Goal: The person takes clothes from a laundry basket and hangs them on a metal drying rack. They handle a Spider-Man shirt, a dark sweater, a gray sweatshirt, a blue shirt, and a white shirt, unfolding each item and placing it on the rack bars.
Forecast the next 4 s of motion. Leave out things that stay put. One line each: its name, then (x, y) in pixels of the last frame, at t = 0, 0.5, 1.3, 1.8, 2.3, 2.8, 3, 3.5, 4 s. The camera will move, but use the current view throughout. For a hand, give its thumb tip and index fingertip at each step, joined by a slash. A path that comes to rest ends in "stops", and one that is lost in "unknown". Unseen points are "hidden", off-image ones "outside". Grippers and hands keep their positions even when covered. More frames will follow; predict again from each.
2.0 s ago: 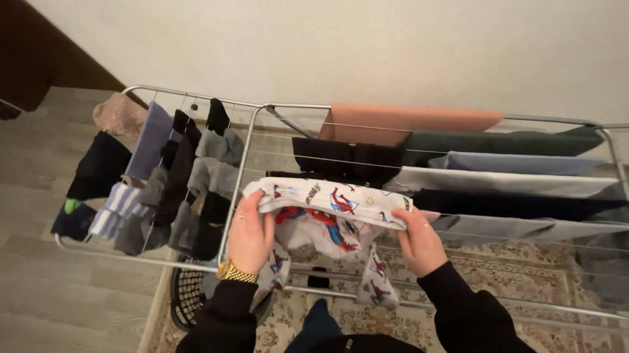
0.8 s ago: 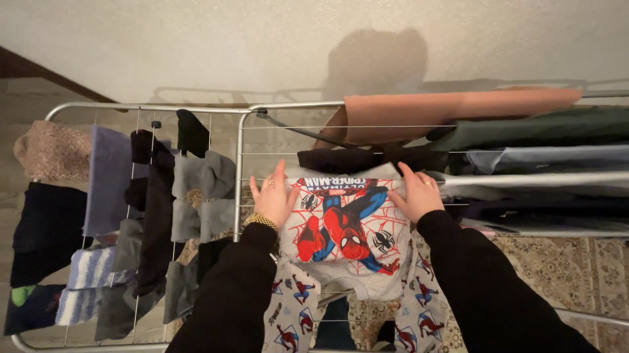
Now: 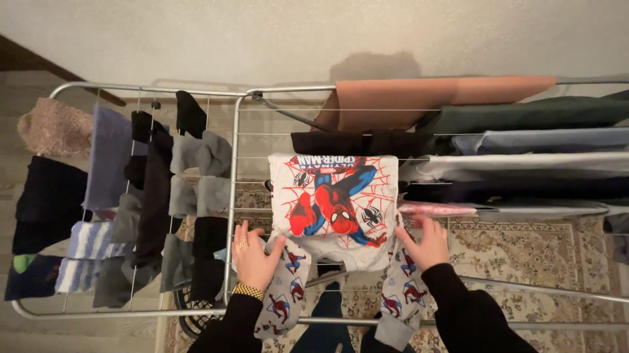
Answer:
gray Spider-Man shirt: (332, 206) (333, 207) (334, 184) (336, 177) stops
left hand: (284, 239)/(262, 233) (283, 238)/(276, 231) (274, 205)/(269, 203) (253, 185)/(252, 179) (265, 228)/(253, 221) (259, 239)/(251, 234) (257, 244)/(249, 238) (255, 260)/(248, 255) (257, 274)/(250, 264)
right hand: (393, 232)/(411, 220) (396, 239)/(403, 227) (407, 204)/(413, 200) (416, 181)/(421, 174) (405, 223)/(409, 224) (417, 192)/(420, 176) (395, 203)/(412, 195) (394, 182)/(411, 185) (398, 170)/(412, 180)

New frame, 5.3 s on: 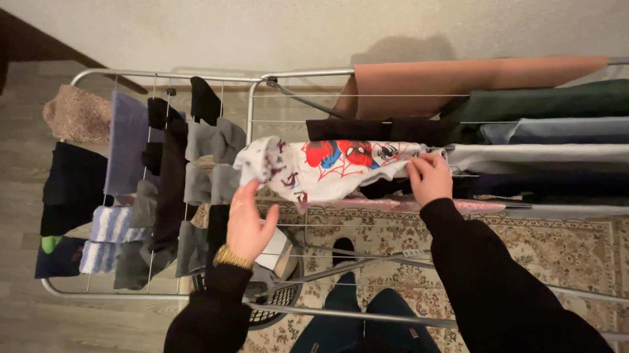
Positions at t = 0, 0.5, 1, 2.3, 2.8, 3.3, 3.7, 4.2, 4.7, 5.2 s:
gray Spider-Man shirt: (342, 161) (349, 154) (345, 153) (358, 145) (353, 144) (355, 142) (355, 139) (353, 146) (362, 146) (358, 149)
left hand: (276, 206)/(258, 182) (306, 181)/(290, 167) (300, 157)/(288, 174) (325, 160)/(313, 160) (326, 165)/(309, 181) (323, 166)/(307, 182) (321, 166)/(306, 188) (314, 165)/(305, 178) (307, 151)/(294, 151) (301, 156)/(295, 156)
right hand: (408, 167)/(410, 161) (402, 163)/(406, 160) (398, 160)/(402, 163) (362, 163)/(363, 165) (353, 165)/(368, 182) (341, 160)/(352, 160) (333, 160)/(347, 160) (363, 160)/(368, 170) (423, 157)/(430, 150) (410, 159)/(415, 154)

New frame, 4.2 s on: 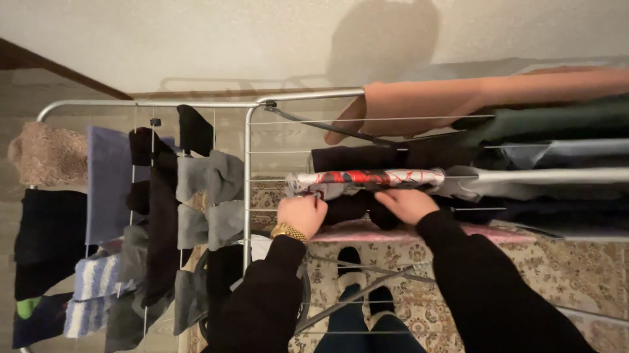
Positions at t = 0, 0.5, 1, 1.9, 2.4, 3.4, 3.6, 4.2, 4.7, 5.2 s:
left hand: (322, 203)/(313, 214) (313, 184)/(298, 181) (306, 186)/(299, 185) (296, 198)/(300, 199) (306, 218)/(296, 200) outside outside outside (267, 336)/(263, 331) (269, 316)/(265, 310)
right hand: (376, 192)/(381, 199) (443, 186)/(448, 175) (428, 189)/(432, 181) (435, 199)/(434, 198) (446, 209)/(445, 198) (473, 352)/(466, 328) outside/(463, 342) outside outside outside/(394, 349)

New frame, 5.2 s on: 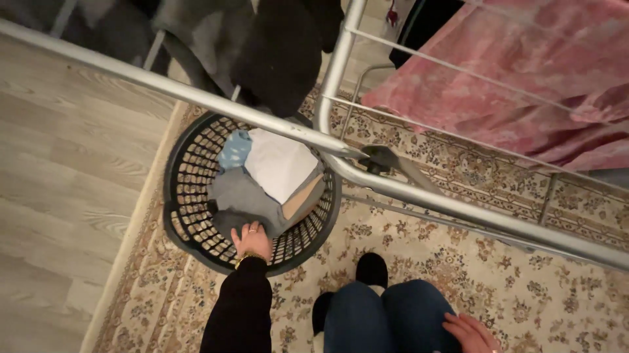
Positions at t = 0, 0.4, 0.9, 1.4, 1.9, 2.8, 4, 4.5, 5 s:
dark gray knit tights: (241, 224) (282, 243) outside hidden hidden hidden hidden hidden hidden
left hand: (266, 236)/(261, 229) (280, 269)/(278, 249) outside unknown
right hand: (452, 342)/(443, 323) outside/(428, 347) outside unknown

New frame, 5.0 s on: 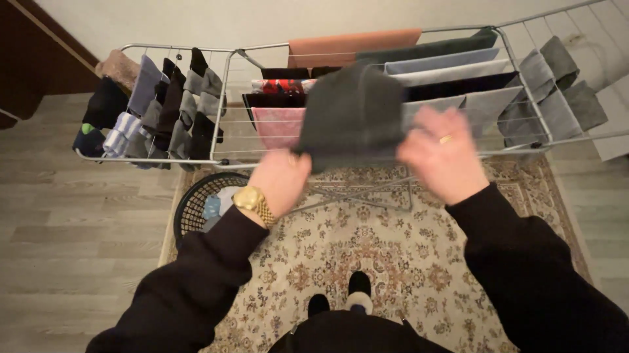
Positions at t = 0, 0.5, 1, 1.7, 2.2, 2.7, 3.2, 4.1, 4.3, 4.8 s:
dark gray knit tights: (354, 116) (341, 235) (324, 224) (322, 248) (331, 226) (394, 175) (472, 133) (542, 21) outside outside
left hand: (302, 171)/(302, 170) (290, 214)/(288, 196) (276, 217)/(268, 203) (265, 215)/(250, 207) (277, 218)/(264, 209) (329, 155)/(334, 145) (423, 119)/(428, 106) (503, 11)/outside outside outside
right hand: (403, 148)/(407, 152) (400, 218)/(416, 205) (398, 213)/(418, 208) (408, 207)/(392, 209) (407, 214)/(409, 202) (460, 160)/(460, 152) (542, 137)/(538, 127) (571, 69)/(583, 41) (591, 50)/(611, 22) outside

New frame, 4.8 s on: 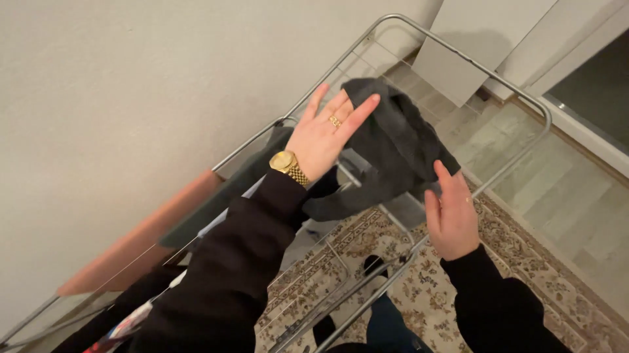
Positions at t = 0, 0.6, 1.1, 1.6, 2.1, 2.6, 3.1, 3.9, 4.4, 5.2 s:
dark gray knit tights: (393, 142) (412, 135) (409, 140) (395, 163) (399, 157) (417, 139) (466, 106) (424, 153) (412, 163) (413, 159)
left hand: (348, 119)/(373, 100) (381, 125)/(393, 103) (356, 118)/(357, 98) (314, 154)/(310, 138) (303, 155)/(306, 143) (322, 140)/(304, 143) (433, 39)/(428, 38) (384, 145)/(372, 145) (358, 182)/(344, 180) (383, 225)/(379, 222)
right hand: (430, 195)/(437, 166) (438, 157)/(445, 133) (447, 152)/(460, 136) (375, 209)/(366, 212) (363, 193)/(372, 206) (397, 202)/(382, 195) (518, 136)/(513, 107) (425, 183)/(414, 179) (409, 202)/(398, 215) (438, 176)/(434, 162)

